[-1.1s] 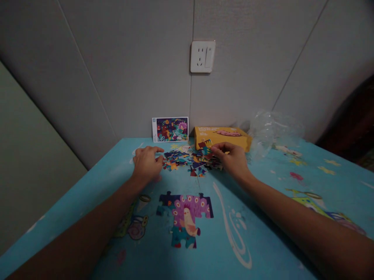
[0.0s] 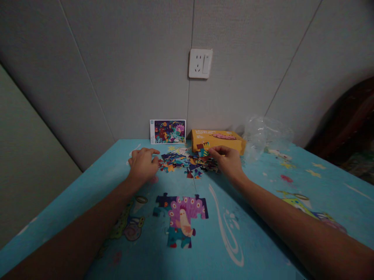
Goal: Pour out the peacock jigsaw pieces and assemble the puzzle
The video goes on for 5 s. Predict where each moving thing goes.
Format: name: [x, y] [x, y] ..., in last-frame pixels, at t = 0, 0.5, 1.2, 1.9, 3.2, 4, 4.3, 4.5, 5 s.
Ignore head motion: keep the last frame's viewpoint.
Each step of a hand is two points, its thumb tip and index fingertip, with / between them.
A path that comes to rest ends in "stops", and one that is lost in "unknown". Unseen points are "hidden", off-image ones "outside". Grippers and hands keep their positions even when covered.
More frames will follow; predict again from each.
yellow, teal and brown jigsaw piece: [203, 149] [203, 148] [202, 150] [201, 149] [202, 153] [198, 155] stops
left hand: [156, 157]/[159, 154] [158, 158]/[160, 154] [159, 158]/[159, 154] [149, 162]/[157, 153] [171, 165]/[163, 157] [173, 168]/[165, 153] [170, 167]/[160, 156] [167, 164]/[160, 156] [141, 155]/[139, 157]

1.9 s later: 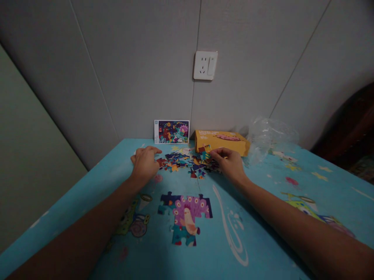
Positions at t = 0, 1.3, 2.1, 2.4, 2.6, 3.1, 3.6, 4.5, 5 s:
light blue jigsaw piece: hidden hidden hidden hidden hidden hidden hidden [195, 165] [205, 154]
left hand: [153, 163]/[161, 154] [175, 166]/[166, 158] [176, 169]/[169, 155] [174, 169]/[164, 157] [171, 165]/[164, 157] [145, 156]/[144, 158] [163, 169]/[154, 161] [186, 172]/[183, 149] [170, 165]/[160, 163]
right hand: [210, 153]/[210, 157] [212, 155]/[213, 155] [215, 154]/[214, 152] [213, 155]/[210, 154] [213, 156]/[210, 155] [212, 156]/[209, 155] [212, 156]/[209, 156] [199, 163]/[200, 169] [211, 153]/[211, 159]

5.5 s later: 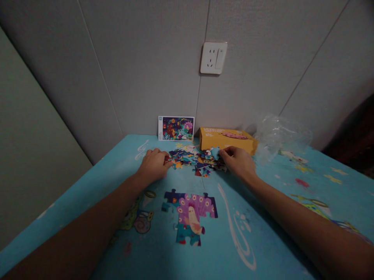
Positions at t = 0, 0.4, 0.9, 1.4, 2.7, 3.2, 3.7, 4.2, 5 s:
navy jigsaw piece with green marks: hidden hidden hidden hidden [216, 146] [211, 151] [203, 157] [210, 157] [226, 157]
teal jigsaw piece with purple patch: hidden hidden hidden hidden hidden hidden hidden [185, 152] [196, 171]
left hand: [172, 162]/[168, 158] [170, 163]/[167, 153] [165, 165]/[167, 154] [179, 161]/[184, 150] [171, 156]/[170, 151] [178, 167]/[171, 160] [186, 169]/[188, 161] [185, 153]/[185, 153] [195, 166]/[190, 171]
right hand: [222, 150]/[222, 156] [222, 151]/[222, 153] [217, 152]/[216, 152] [208, 157]/[207, 156] [222, 145]/[226, 156] [217, 149]/[219, 155] [207, 153]/[209, 159] [206, 154]/[206, 149] [201, 164]/[207, 175]

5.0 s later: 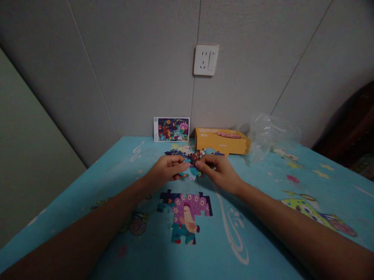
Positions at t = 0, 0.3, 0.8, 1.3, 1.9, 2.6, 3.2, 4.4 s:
teal jigsaw piece with purple patch: [191, 171] [189, 177] [188, 182] [187, 183] [190, 184] [193, 183] [197, 186] [193, 190]
left hand: [190, 167]/[185, 171] [188, 171]/[185, 178] [187, 172]/[188, 178] [188, 174]/[188, 180] [188, 178]/[186, 184] [188, 180]/[187, 183] [186, 196]/[185, 197] [192, 186]/[188, 180]
right hand: [195, 164]/[202, 175] [193, 167]/[200, 177] [191, 172]/[199, 181] [191, 175]/[200, 183] [194, 179]/[203, 185] [197, 178]/[205, 183] [202, 182]/[209, 185] [192, 184]/[199, 187]

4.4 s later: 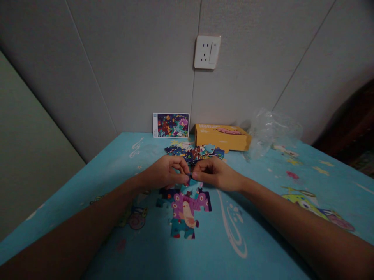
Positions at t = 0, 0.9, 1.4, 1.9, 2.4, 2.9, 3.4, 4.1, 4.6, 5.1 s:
teal jigsaw piece with purple patch: [192, 185] [191, 176] [212, 220] [210, 222] [200, 217] [181, 177] [164, 230] [162, 226] stops
left hand: [190, 181]/[187, 175] [189, 179]/[179, 176] [189, 210]/[192, 204] [190, 210]/[191, 202] [182, 200]/[181, 193] [183, 166]/[183, 168] [170, 219]/[171, 214] [168, 214]/[167, 200] [165, 215]/[172, 216] [166, 220]/[175, 221]
right hand: [191, 180]/[198, 183] [192, 182]/[199, 185] [207, 213]/[204, 209] [198, 222]/[192, 211] [192, 211]/[186, 204] [183, 188]/[193, 178] [195, 208]/[195, 195] stops

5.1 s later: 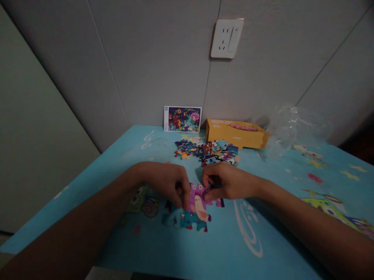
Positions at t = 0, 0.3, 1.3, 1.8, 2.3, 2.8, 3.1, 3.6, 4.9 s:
left hand: [179, 210]/[188, 213] [180, 212]/[185, 213] [190, 200]/[186, 194] [195, 189]/[190, 185] [195, 189]/[189, 185] [194, 187]/[186, 183] [195, 187]/[185, 183] [187, 160]/[179, 159] [196, 155]/[195, 141]
right hand: [205, 201]/[208, 190] [204, 199]/[208, 190] [206, 200]/[208, 189] [210, 209]/[206, 191] [213, 204]/[210, 193] [216, 199]/[215, 190] [215, 186]/[222, 184] [211, 159]/[209, 146] [207, 160]/[204, 153]

